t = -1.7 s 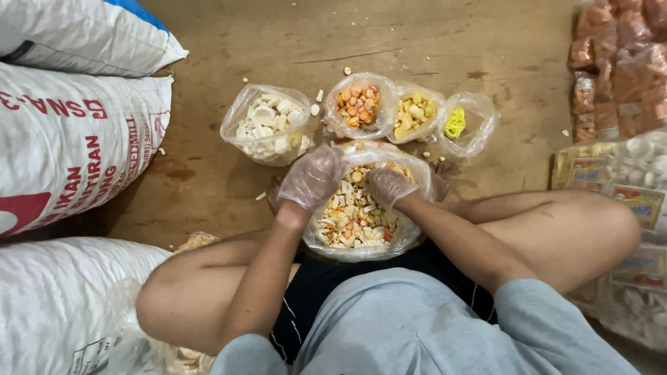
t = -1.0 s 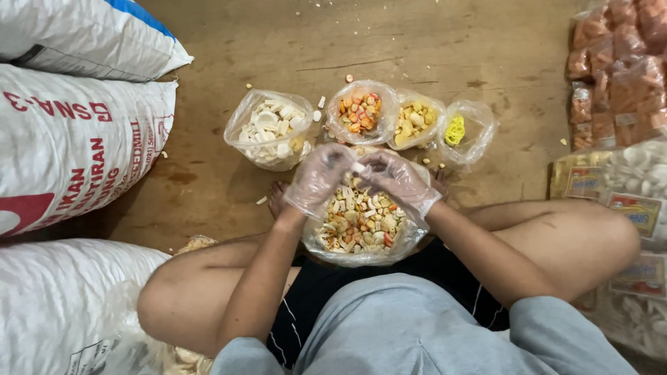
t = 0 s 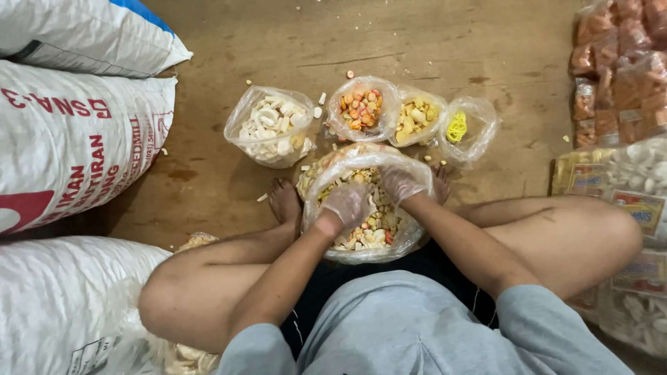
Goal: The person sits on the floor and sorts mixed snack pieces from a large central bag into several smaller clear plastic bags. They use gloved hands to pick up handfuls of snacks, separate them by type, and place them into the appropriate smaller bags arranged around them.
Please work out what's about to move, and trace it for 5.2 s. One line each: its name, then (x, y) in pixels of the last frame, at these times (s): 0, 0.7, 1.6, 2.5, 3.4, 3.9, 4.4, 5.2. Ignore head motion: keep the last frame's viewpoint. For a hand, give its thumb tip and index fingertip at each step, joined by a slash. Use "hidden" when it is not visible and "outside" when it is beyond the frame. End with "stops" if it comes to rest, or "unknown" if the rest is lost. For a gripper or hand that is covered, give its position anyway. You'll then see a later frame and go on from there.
round white cracker: hidden (363, 193) (383, 188) (386, 166) hidden hidden hidden hidden
left hand: (365, 208)/(364, 200) (353, 213)/(347, 210) (370, 189)/(369, 185) (265, 119)/(246, 114) (274, 121)/(269, 116) (289, 128)/(264, 105) (354, 188)/(345, 184) (364, 214)/(362, 196)
right hand: (387, 179)/(390, 164) (369, 195)/(367, 185) (392, 191)/(388, 182) (391, 166)/(391, 161) (365, 181)/(361, 172) (367, 204)/(365, 177) (371, 192)/(371, 177) (365, 192)/(368, 177)

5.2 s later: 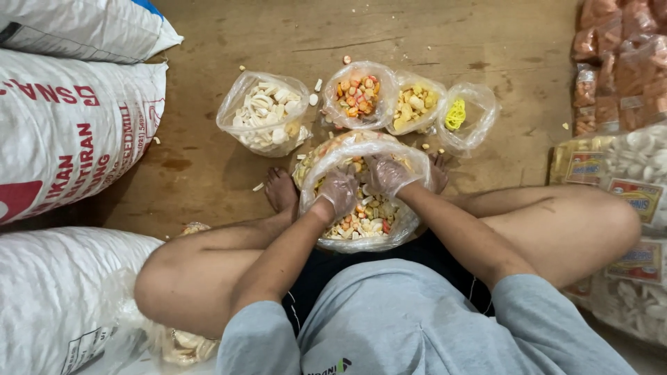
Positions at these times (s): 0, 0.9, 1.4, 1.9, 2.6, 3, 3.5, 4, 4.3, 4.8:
red-orange snack piece: hidden (377, 166) (374, 78) hidden hidden hidden hidden hidden hidden hidden
red snack piece: hidden hidden hidden hidden hidden hidden (359, 174) (354, 107) (353, 76) hidden
red-orange snack piece: hidden hidden hidden hidden hidden hidden (371, 156) (382, 78) (381, 67) hidden
left hand: (361, 200)/(360, 181) (381, 188)/(373, 188) (377, 107)/(371, 99) (361, 155)/(356, 150) (340, 186)/(338, 165) (321, 178)/(317, 173) (348, 185)/(350, 185) (349, 111)/(346, 118) (348, 80)/(340, 86) (358, 73)/(354, 65)
right hand: (363, 177)/(366, 163) (395, 177)/(375, 170) (380, 113)/(366, 103) (368, 149)/(367, 143) (360, 176)/(355, 165) (371, 165)/(370, 161) (372, 164)/(374, 166) (385, 91)/(386, 88) (384, 77)/(383, 73) (382, 75)/(378, 61)

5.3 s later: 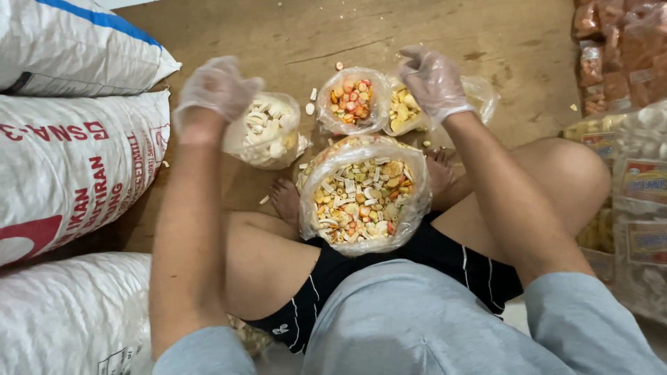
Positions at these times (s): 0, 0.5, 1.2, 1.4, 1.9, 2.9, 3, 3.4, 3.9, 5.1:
left hand: (258, 81)/(241, 76) (235, 120)/(219, 122) (248, 114)/(270, 119) (304, 123)/(284, 130) (298, 136)/(277, 135) (289, 131)/(264, 127) (290, 133)/(265, 127) (284, 129)/(261, 125) (278, 129)/(258, 128) (330, 212)/(331, 209)
right hand: (402, 72)/(397, 54) (379, 161)/(380, 156) (378, 174)/(377, 173) (385, 174)/(386, 166) (368, 175)/(374, 179) (364, 174)/(370, 175) (364, 175)/(370, 175) (355, 168)/(357, 165) (355, 176)/(344, 174) (383, 189)/(389, 196)

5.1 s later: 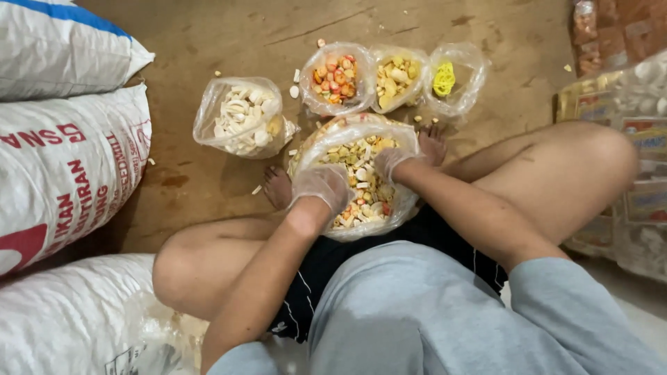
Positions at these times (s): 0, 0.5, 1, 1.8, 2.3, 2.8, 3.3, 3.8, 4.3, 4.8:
small orange snack piece: hidden hidden hidden hidden hidden hidden (357, 132) (333, 93) hidden hidden
red-orange snack piece: hidden hidden hidden hidden hidden hidden (374, 116) (360, 93) hidden hidden
left hand: (328, 194)/(329, 191) (354, 187)/(336, 181) (356, 176)/(347, 181) (359, 187)/(355, 190) (368, 191)/(364, 190) (373, 188)/(368, 189) (360, 132)/(360, 140) (339, 93)/(336, 96) (335, 84)/(326, 70) (352, 178)/(347, 187)
right hand: (381, 165)/(388, 172) (391, 159)/(395, 168) (363, 164)/(363, 158) (370, 171)/(369, 173) (363, 169)/(374, 165) (360, 162)/(378, 160) (374, 116)/(370, 117) (365, 90)/(362, 89) (355, 85)/(353, 74) (373, 178)/(377, 183)

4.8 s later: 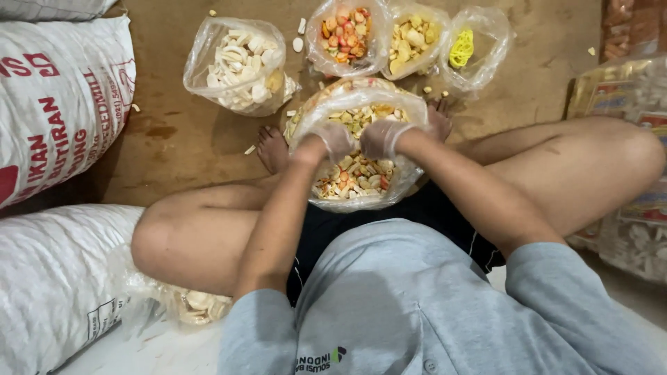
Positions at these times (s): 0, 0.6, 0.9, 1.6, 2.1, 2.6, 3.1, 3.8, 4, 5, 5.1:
round orange cracker: hidden hidden hidden hidden (353, 137) (347, 122) hidden hidden hidden hidden hidden
left hand: (352, 145)/(345, 155) (355, 163)/(350, 168) (356, 161)/(350, 165) (351, 164)/(348, 165) (337, 148)/(335, 150) (327, 139)/(323, 136) (314, 142)/(314, 144) (344, 156)/(345, 156) (352, 152)/(350, 152) (357, 137)/(355, 138) (351, 109)/(355, 105)
right hand: (373, 147)/(377, 154) (364, 138)/(369, 143) (360, 144)/(367, 154) (364, 142)/(368, 151) (361, 141)/(359, 133) (356, 122)/(359, 125) (359, 79)/(358, 83) (363, 147)/(366, 150) (359, 147)/(363, 141) (353, 141)/(360, 142) (354, 140)/(360, 144)

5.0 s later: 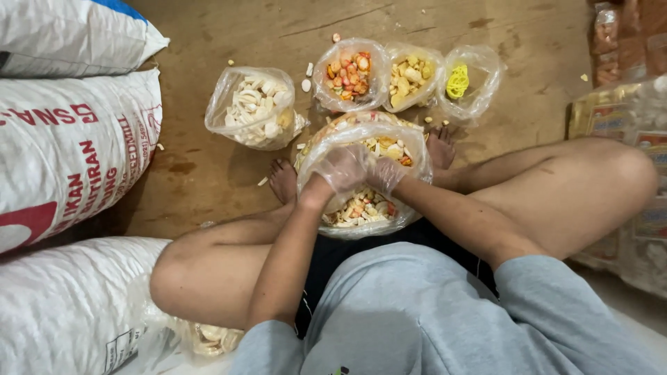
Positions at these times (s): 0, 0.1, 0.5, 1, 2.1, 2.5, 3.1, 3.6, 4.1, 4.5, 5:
left hand: (362, 165)/(361, 166) (355, 139)/(358, 136) (356, 92)/(342, 70) (358, 187)/(348, 193) (352, 187)/(346, 185) (348, 186)/(348, 189) (336, 177)/(331, 173) (333, 172)/(330, 175) (342, 184)/(341, 186) stops
right hand: (360, 169)/(366, 171) (361, 169)/(367, 173) (363, 176)/(369, 177) (368, 170)/(372, 175) (359, 173)/(365, 177) (380, 174)/(382, 177) (369, 164)/(367, 156) (368, 163)/(375, 160) (360, 171)/(366, 162) (362, 183)/(370, 183) (374, 150)/(382, 153)

